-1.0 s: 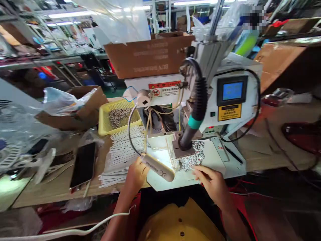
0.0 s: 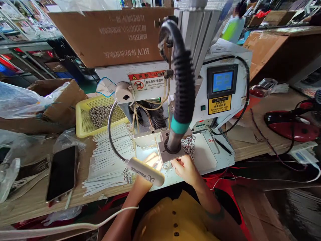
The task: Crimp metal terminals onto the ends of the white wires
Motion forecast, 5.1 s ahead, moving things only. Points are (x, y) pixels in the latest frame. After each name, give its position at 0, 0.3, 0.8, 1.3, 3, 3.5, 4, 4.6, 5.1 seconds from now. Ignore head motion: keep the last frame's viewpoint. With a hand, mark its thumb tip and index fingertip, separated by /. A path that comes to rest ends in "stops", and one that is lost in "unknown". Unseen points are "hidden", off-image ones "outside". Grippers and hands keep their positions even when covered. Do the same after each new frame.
short white wire: (157, 162) (157, 163) (158, 164) (117, 177) hidden hidden hidden hidden hidden
short white wire: hidden hidden hidden hidden (157, 163) (157, 164) (163, 164) (114, 178) hidden
left hand: (161, 160)/(159, 171) (164, 160)/(157, 173) (163, 160)/(160, 173) (125, 179)/(123, 169) (161, 161)/(158, 172) (160, 162)/(155, 171) unknown
right hand: (170, 158)/(175, 166) (169, 159)/(174, 164) (169, 159)/(173, 166) (197, 153)/(197, 153) (170, 159)/(174, 165) (169, 160)/(174, 164) (173, 163)/(174, 170) (192, 152)/(193, 153) (190, 158)/(190, 158)

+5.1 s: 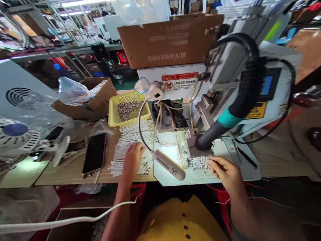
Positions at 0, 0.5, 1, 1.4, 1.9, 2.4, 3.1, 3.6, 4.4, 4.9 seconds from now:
short white wire: (140, 147) (175, 160) (174, 160) (175, 160) (141, 156) hidden hidden hidden hidden hidden
short white wire: hidden hidden hidden hidden hidden hidden hidden (139, 150) (174, 160) (175, 160)
left hand: (141, 149)/(144, 150) (179, 158)/(180, 164) (177, 158)/(174, 166) (180, 158)/(178, 165) (141, 158)/(145, 153) (139, 155)/(141, 154) (138, 150)/(142, 152) (138, 152)/(142, 152) (177, 158)/(174, 168) (180, 158)/(172, 167)
right hand: (209, 161)/(208, 161) (187, 157)/(190, 165) (187, 158)/(191, 164) (187, 158)/(191, 163) (211, 158)/(209, 162) (215, 153)/(214, 153) (211, 162)/(207, 161) (208, 162)/(205, 162) (187, 158)/(192, 167) (187, 159)/(192, 164)

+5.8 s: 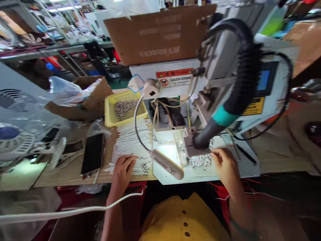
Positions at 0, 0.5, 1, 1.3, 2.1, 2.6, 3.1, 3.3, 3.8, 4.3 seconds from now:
short white wire: hidden hidden hidden (132, 143) (173, 158) (173, 159) (178, 160) (138, 152) hidden hidden
left hand: (134, 160)/(137, 157) (145, 149)/(148, 146) (144, 148)/(146, 148) (133, 145)/(137, 143) (178, 156)/(177, 167) (179, 157)/(177, 166) (169, 159)/(172, 165) (138, 157)/(141, 153) (138, 148)/(139, 145) (134, 144)/(137, 143)
right hand: (213, 153)/(213, 153) (215, 156)/(216, 155) (206, 160)/(206, 161) (208, 159)/(207, 161) (186, 155)/(189, 164) (186, 157)/(190, 162) (190, 161)/(189, 167) (214, 155)/(211, 157) (215, 152)/(217, 152) (210, 158)/(209, 156)

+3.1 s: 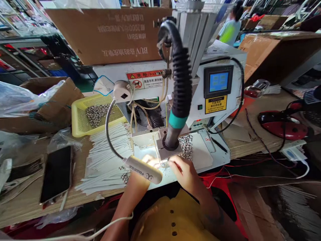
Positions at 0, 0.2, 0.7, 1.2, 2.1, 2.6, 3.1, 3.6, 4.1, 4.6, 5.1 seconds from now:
short white wire: (160, 163) (117, 162) hidden hidden hidden hidden hidden hidden hidden hidden hidden
short white wire: hidden hidden hidden (111, 153) (155, 162) (155, 162) (159, 162) (118, 169) hidden hidden hidden
short white wire: hidden hidden hidden hidden hidden hidden hidden hidden (116, 158) (150, 158) (156, 162)
left hand: (150, 164)/(155, 169) (116, 168)/(120, 162) (116, 157)/(119, 154) (112, 153)/(116, 151) (159, 159)/(157, 170) (159, 159)/(163, 163) (157, 163)/(159, 166) (117, 168)/(121, 166) (117, 158)/(120, 157) (142, 160)/(147, 160) (158, 159)/(154, 172)
right hand: (172, 161)/(172, 168) (194, 151)/(191, 154) (195, 148)/(196, 148) (190, 155)/(190, 153) (168, 156)/(173, 165) (168, 158)/(172, 163) (170, 159)/(171, 167) (192, 152)/(194, 153) (188, 160)/(188, 160) (176, 158)/(174, 162) (167, 156)/(173, 164)

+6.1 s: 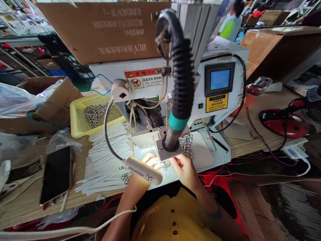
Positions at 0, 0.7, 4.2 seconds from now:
left hand: (155, 164)/(158, 168) (120, 159)/(123, 156) (153, 164)/(154, 172)
right hand: (170, 160)/(171, 167) (194, 155)/(197, 156) (170, 163)/(171, 169)

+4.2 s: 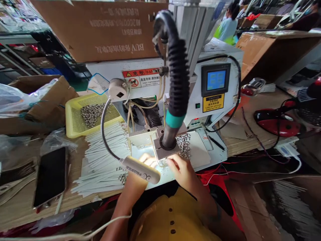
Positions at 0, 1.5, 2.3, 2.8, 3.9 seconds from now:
left hand: (151, 163)/(153, 171) (158, 159)/(160, 164) (158, 159)/(161, 164) unknown
right hand: (168, 162)/(169, 168) (167, 155)/(170, 162) (166, 157)/(171, 161) (168, 160)/(169, 167) (184, 160)/(183, 160)

